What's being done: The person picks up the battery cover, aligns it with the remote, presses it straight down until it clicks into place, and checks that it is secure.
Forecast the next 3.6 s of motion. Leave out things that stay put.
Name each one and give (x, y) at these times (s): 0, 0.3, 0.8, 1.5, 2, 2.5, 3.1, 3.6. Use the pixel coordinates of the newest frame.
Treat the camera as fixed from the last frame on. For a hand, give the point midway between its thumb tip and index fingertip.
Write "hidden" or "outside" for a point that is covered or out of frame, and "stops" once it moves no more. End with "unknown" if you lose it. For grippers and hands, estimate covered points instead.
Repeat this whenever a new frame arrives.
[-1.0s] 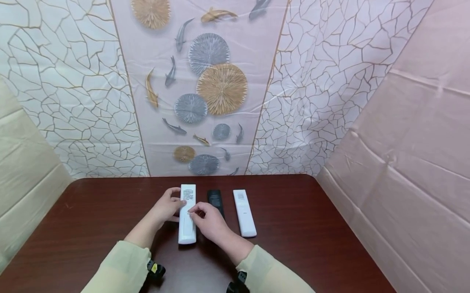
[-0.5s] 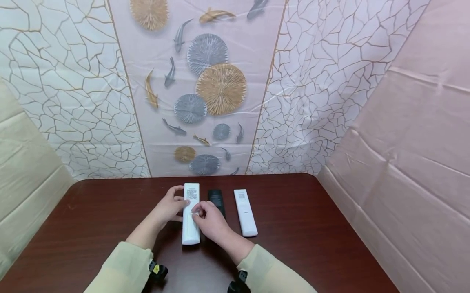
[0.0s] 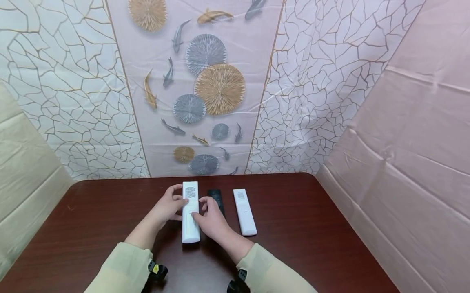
left hand: (190, 191) (191, 190) (191, 188) (189, 191) (189, 196) (190, 198) (190, 200) (188, 203)
right hand: (201, 206) (201, 205) (200, 205) (200, 207) (211, 211) (224, 220) (229, 224) (231, 226)

